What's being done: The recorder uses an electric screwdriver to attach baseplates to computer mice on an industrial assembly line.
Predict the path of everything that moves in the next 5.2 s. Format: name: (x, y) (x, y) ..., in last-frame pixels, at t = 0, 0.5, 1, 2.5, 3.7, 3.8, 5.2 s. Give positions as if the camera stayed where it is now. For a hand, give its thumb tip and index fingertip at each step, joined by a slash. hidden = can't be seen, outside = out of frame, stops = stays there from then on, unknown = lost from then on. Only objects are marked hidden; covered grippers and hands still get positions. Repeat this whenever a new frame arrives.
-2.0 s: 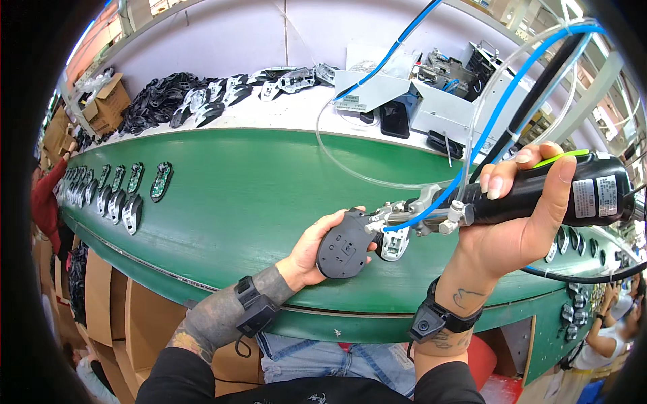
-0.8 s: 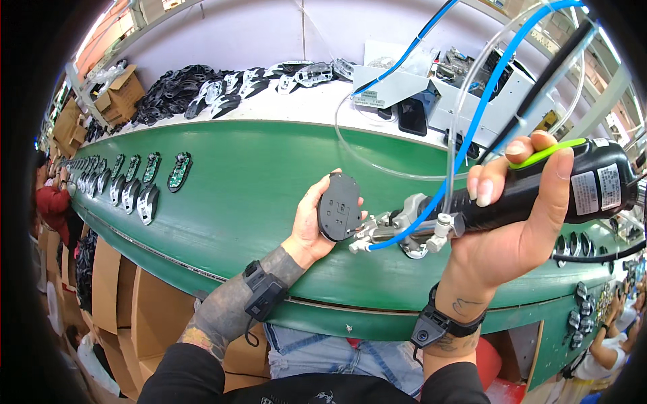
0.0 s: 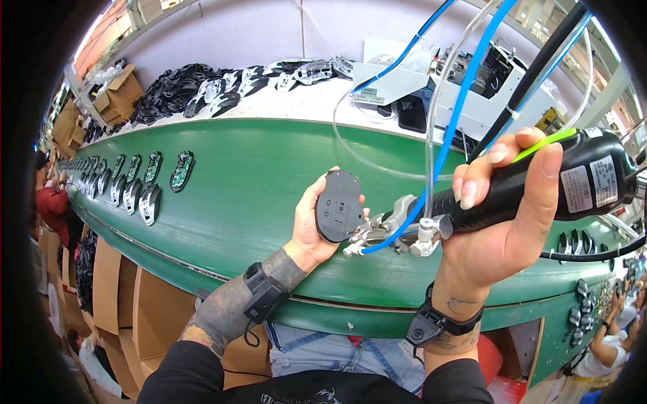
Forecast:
black electric screwdriver: (521, 187) (528, 195) (498, 174) (537, 194) (541, 190) (548, 194) (514, 194)
black and silver computer mouse: (339, 206) (345, 212) (340, 209) (388, 243) stops
black and silver computer mouse: (150, 204) (150, 204) (150, 204) (225, 173) (354, 231) (344, 223) (330, 209)
left hand: (325, 177)/(341, 169) (337, 183)/(350, 181) (341, 185)/(352, 182) (233, 149)/(248, 149) (349, 212)/(369, 199) (335, 201)/(351, 193) (317, 180)/(337, 174)
right hand: (562, 162)/(522, 128) (586, 174)/(543, 129) (555, 151)/(504, 114) (598, 178)/(559, 130) (605, 191)/(559, 132) (610, 194)/(565, 136) (585, 170)/(527, 127)

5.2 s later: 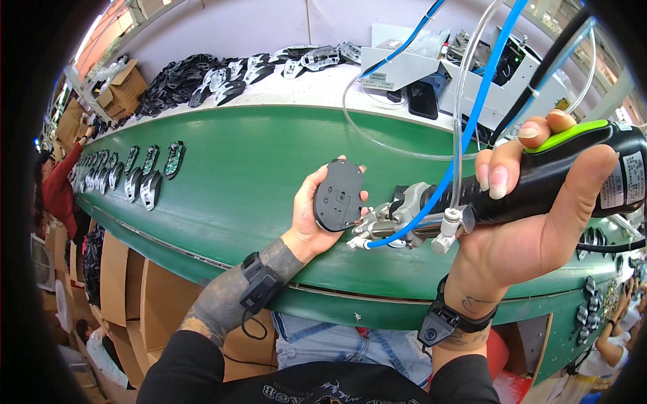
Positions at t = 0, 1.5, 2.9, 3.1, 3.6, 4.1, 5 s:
black electric screwdriver: (536, 184) (526, 178) (563, 180) (565, 185) (578, 188) (579, 198) (574, 194)
black and silver computer mouse: (339, 196) (343, 201) (352, 207) stops
black and silver computer mouse: (151, 190) (151, 190) (168, 156) (177, 157) (243, 162) (373, 215) (369, 223)
left hand: (326, 166)/(346, 160) (351, 180)/(355, 164) (196, 151)/(185, 138) (204, 158)/(195, 143) (257, 140)/(272, 131) (362, 187)/(384, 177) (358, 190)/(385, 184)
right hand: (608, 163)/(549, 112) (596, 181)/(523, 102) (594, 163)/(562, 126) (597, 162)/(564, 128) (622, 183)/(581, 125) (644, 223)/(611, 147) (636, 206)/(594, 141)

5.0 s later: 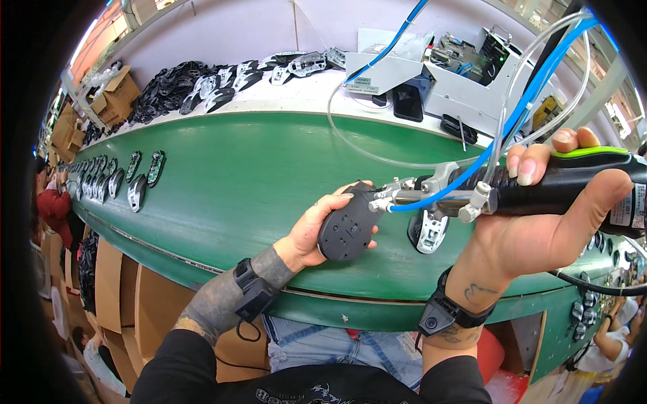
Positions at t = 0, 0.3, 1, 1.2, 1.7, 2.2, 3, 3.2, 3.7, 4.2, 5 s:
black electric screwdriver: (556, 187) (577, 203) (560, 184) (551, 181) (550, 188) (526, 177) (532, 188) (525, 191) (504, 181) (569, 195) (544, 175)
black and silver computer mouse: (349, 223) (340, 208) (337, 214) (336, 217) (320, 191) (317, 192) (332, 200) (335, 201) (330, 195) (319, 193) (324, 200)
black and silver computer mouse: (136, 192) (136, 192) (136, 192) (136, 192) (136, 192) (136, 192) (136, 192) (136, 192) (136, 192) (136, 192) (175, 162)
left hand: (343, 193)/(370, 186) (331, 180)/(355, 175) (332, 184)/(361, 176) (333, 186)/(360, 177) (310, 166)/(330, 161) (308, 166)/(327, 157) (325, 175)/(343, 174) (326, 177)/(347, 175) (326, 175)/(346, 175) (337, 196)/(331, 165) (188, 162)/(180, 152)
right hand: (624, 195)/(575, 132) (643, 238)/(609, 154) (621, 186)/(572, 131) (617, 184)/(564, 125) (619, 190)/(560, 126) (598, 177)/(527, 108) (609, 195)/(542, 119) (606, 198)/(532, 117) (593, 191)/(515, 108) (629, 171)/(577, 133) (578, 148)/(543, 117)

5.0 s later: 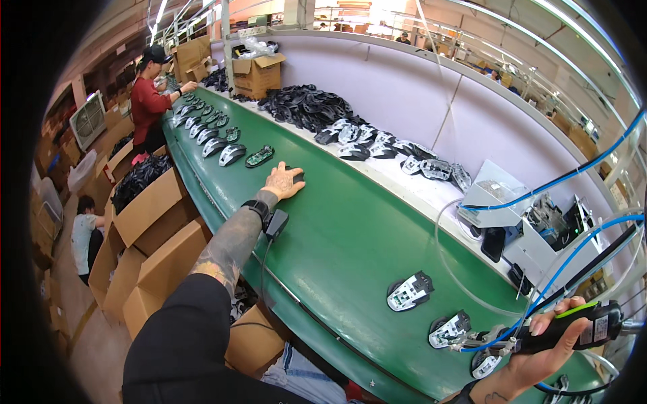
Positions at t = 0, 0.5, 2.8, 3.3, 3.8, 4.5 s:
black electric screwdriver: (561, 331) (574, 303) (568, 335) (559, 331) (545, 321) (549, 332)
black and silver computer mouse: (293, 177) (392, 243) (492, 319) (492, 307) (490, 310) (463, 307)
left hand: (303, 185)/(300, 171) (354, 197)/(358, 192) (430, 288)/(446, 290) (420, 262)/(431, 266) (417, 263)/(430, 266) (424, 274)/(435, 280)
right hand: (584, 320)/(576, 298) (558, 296)/(557, 299) (598, 337)/(586, 301) (593, 333)/(577, 294) (577, 326)/(559, 286) (584, 339)/(569, 295)

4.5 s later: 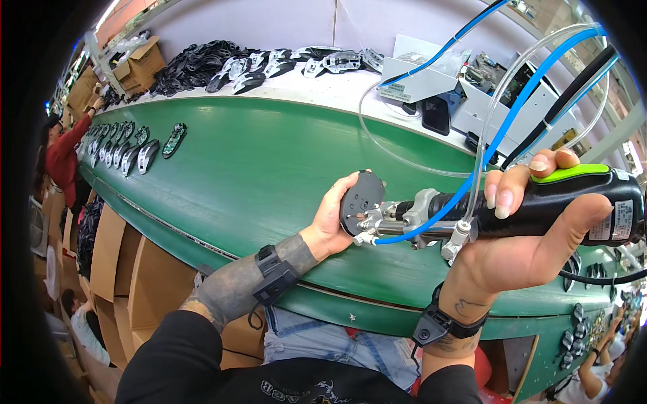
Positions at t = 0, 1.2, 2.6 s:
black electric screwdriver: (541, 205) (550, 190) (516, 276)
left hand: (354, 173)/(372, 175) (369, 177)/(366, 167) (357, 213)/(368, 185)
right hand: (605, 217)/(558, 146) (628, 245)/(571, 127) outside

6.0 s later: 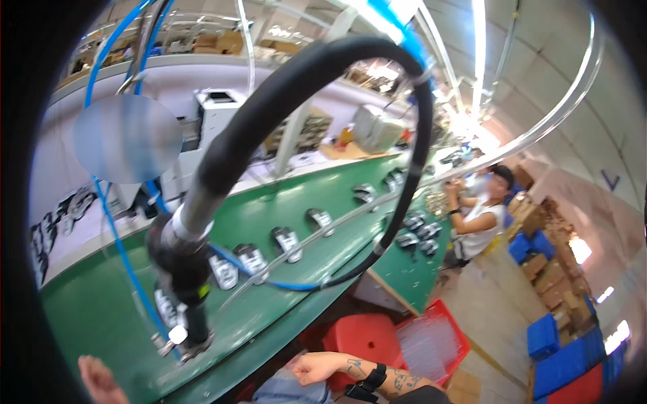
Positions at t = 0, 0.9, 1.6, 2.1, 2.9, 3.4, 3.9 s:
right hand: (303, 387)/(313, 381) (290, 400)/(287, 396) (284, 399)/(284, 394) (269, 396)/(271, 392) (284, 402)/(287, 397) (254, 355)/(258, 353) (257, 337)/(261, 338)

